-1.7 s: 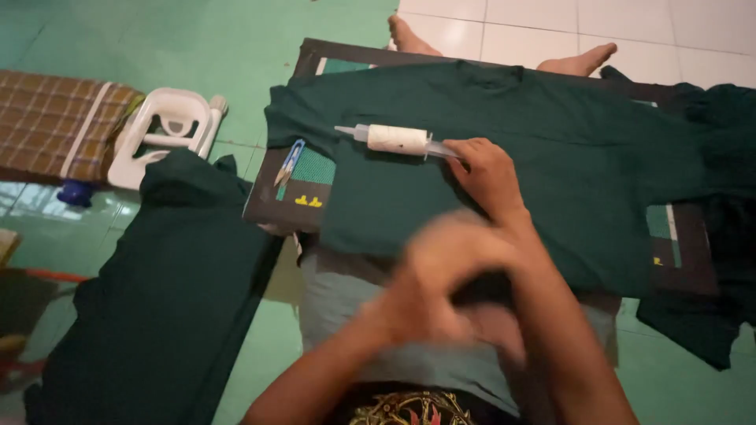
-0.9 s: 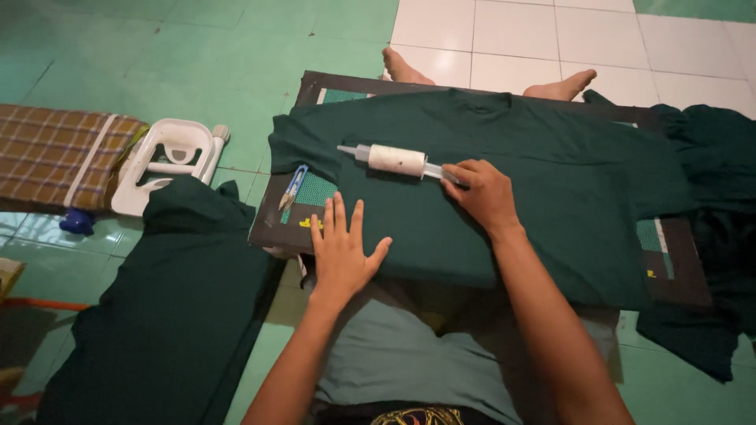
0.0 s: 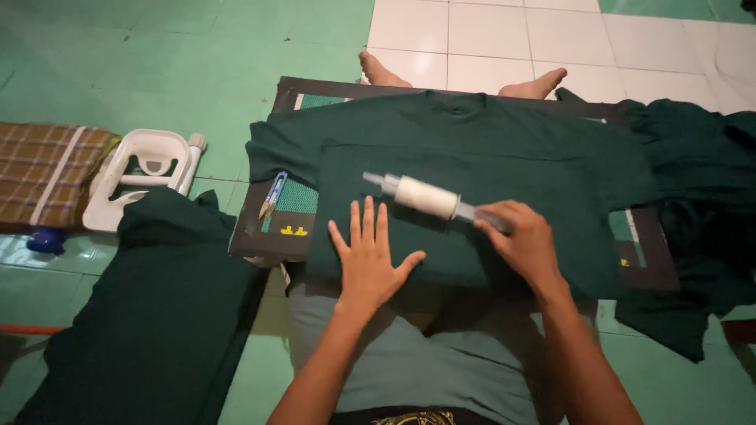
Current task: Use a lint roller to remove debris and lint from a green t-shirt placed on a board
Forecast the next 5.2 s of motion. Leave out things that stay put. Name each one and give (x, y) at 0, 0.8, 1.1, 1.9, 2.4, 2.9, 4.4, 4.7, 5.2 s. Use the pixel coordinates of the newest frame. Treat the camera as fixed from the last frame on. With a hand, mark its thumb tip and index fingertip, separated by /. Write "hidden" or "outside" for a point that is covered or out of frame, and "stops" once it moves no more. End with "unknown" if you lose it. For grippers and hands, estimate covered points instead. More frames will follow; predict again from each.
white lint roller with syringe handle: (431, 199) (478, 145) (478, 216) (593, 183) (507, 179) (604, 168) (630, 226) (609, 236) (613, 235)
left hand: (422, 252)/(383, 209) (421, 254)/(387, 212) (417, 251)/(386, 209) (419, 254)/(387, 212) (418, 254)/(387, 211) (419, 254)/(388, 212) (505, 212)/(516, 190) (571, 199)/(585, 174) (560, 153)/(572, 155)
right hand: (477, 222)/(477, 211) (515, 201)/(520, 190) (514, 273)/(515, 251) (600, 234)/(610, 222) (525, 234)/(527, 212) (606, 228)/(620, 206) (615, 318)/(627, 287) (601, 321)/(610, 290) (603, 320)/(614, 289)

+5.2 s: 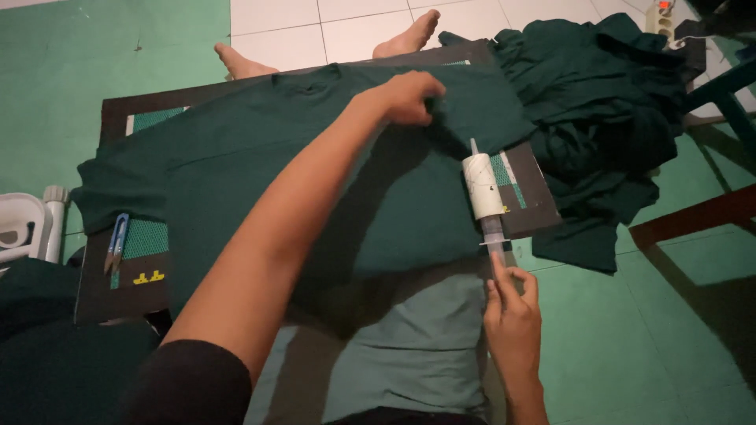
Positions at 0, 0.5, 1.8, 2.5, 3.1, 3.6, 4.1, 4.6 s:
white lint roller with syringe handle: (484, 196) (487, 198) (401, 164) (353, 148) (452, 131) (368, 151) (361, 180) (352, 200)
dark green t-shirt: (319, 183) (318, 184) (267, 195) stops
left hand: (422, 119)/(435, 118) (454, 100)/(446, 95) (262, 216)/(226, 181) (260, 219)/(221, 181) unknown
right hand: (493, 287)/(495, 253) (497, 292)/(500, 256) (435, 241)/(422, 209) (395, 231)/(382, 203) (468, 213)/(462, 181) (441, 202)/(433, 174) (425, 198)/(409, 181) (393, 208)/(383, 194)

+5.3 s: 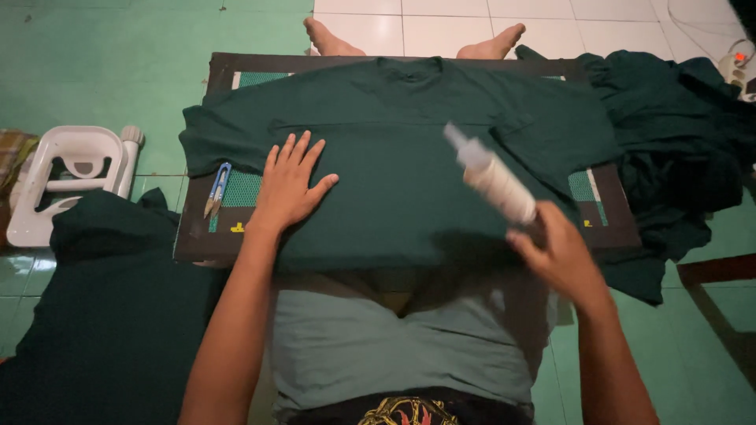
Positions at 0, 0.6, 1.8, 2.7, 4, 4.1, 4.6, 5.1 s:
white lint roller with syringe handle: (501, 189) (591, 88) (442, 176) (429, 262) (480, 233) (509, 230) (498, 204) (339, 186)
left hand: (338, 177)/(322, 145) (337, 172)/(319, 134) (383, 289)/(379, 236) (314, 268)/(314, 238) (313, 267)/(312, 239) (312, 267)/(311, 239) (309, 266)/(302, 241) (297, 273)/(282, 247)
right hand: (514, 238)/(517, 224) (586, 133)/(594, 132) (475, 193)/(475, 177) (461, 299)/(460, 279) (485, 302)/(488, 282) (510, 300)/(514, 280) (507, 270)/(522, 244) (385, 207)/(379, 189)

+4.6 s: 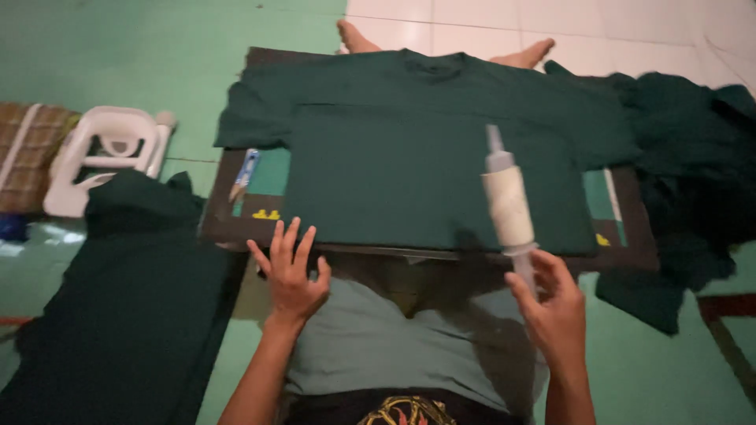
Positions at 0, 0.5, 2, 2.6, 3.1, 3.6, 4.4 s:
white lint roller with syringe handle: (510, 210) (356, 180) (350, 210) (350, 210) (350, 210) (344, 217) (482, 163)
left hand: (320, 255)/(315, 230) (308, 260)/(296, 234) (319, 230)/(303, 201) (319, 230)/(303, 202) (318, 231)/(303, 204) (313, 236)/(283, 208) (365, 226)/(346, 183)
right hand: (514, 276)/(530, 252) (399, 203)/(395, 186) unknown

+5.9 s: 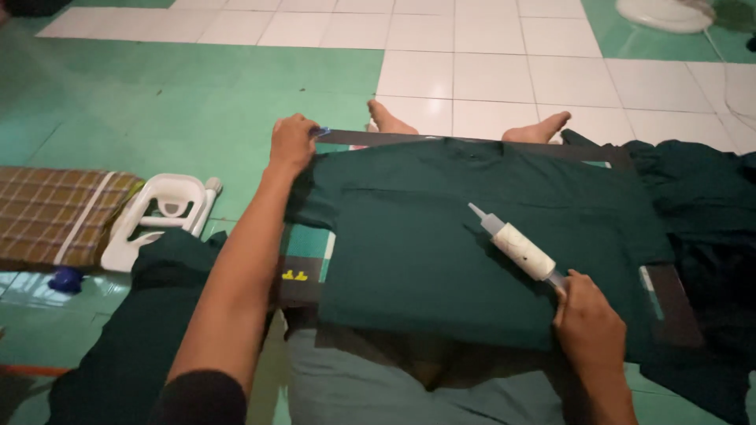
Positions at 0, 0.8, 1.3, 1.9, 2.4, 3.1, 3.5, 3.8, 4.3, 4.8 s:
white lint roller with syringe handle: (526, 254) (522, 267) (525, 229) (576, 193) (505, 196) (555, 202) stops
dark green t-shirt: (467, 242) (467, 242) (467, 242) (467, 242) (467, 242) (467, 242) (439, 276) (442, 274) (437, 272) (446, 269)
blue thread snips: (317, 131) (318, 147) stops
left hand: (314, 139)/(318, 132) (375, 256)/(356, 210) (392, 260)/(363, 210) (398, 263)/(371, 219) (395, 263)/(369, 218) (387, 250)/(365, 212) (361, 227)/(356, 217) (360, 225)/(345, 220) (357, 225)/(338, 227) (332, 226)/(333, 218)
right hand: (563, 296)/(566, 286) (556, 315)/(559, 300) (553, 274)/(557, 250) (598, 235)/(599, 220) (536, 231)/(535, 214) (582, 240)/(587, 233) stops

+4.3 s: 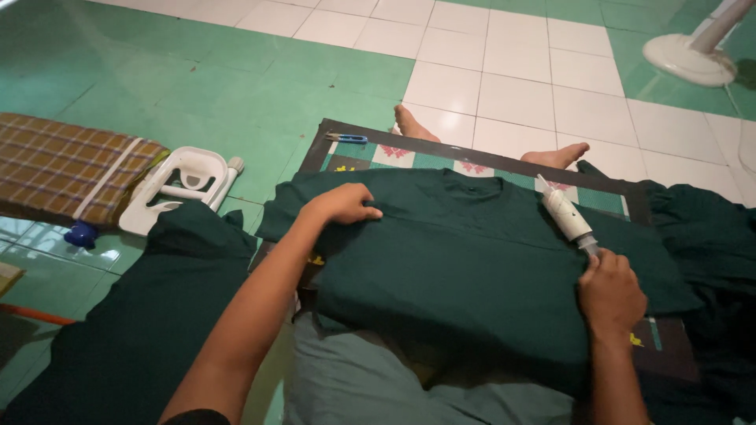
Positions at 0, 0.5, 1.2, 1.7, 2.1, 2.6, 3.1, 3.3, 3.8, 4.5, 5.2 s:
white lint roller with syringe handle: (569, 218) (570, 218) (571, 219) (576, 217) (576, 217) (549, 238) (503, 278) stops
left hand: (382, 216)/(364, 215) (357, 214)/(359, 207) (429, 220)/(432, 213) (457, 244)/(456, 228) (465, 240)/(460, 221) (459, 237)/(456, 226) (451, 231)/(463, 216) (448, 230)/(461, 219) (443, 241)/(452, 239) (440, 246)/(445, 243) (435, 239)/(447, 236)
right hand: (593, 258)/(600, 254) (594, 259)/(601, 256) (594, 259)/(600, 255) (596, 257)/(603, 254) (598, 257)/(604, 255) (576, 270)/(577, 256) (555, 265)/(549, 249) (566, 262)/(564, 237) (590, 290)/(597, 278) (561, 267)/(560, 259) (589, 283)/(589, 266)

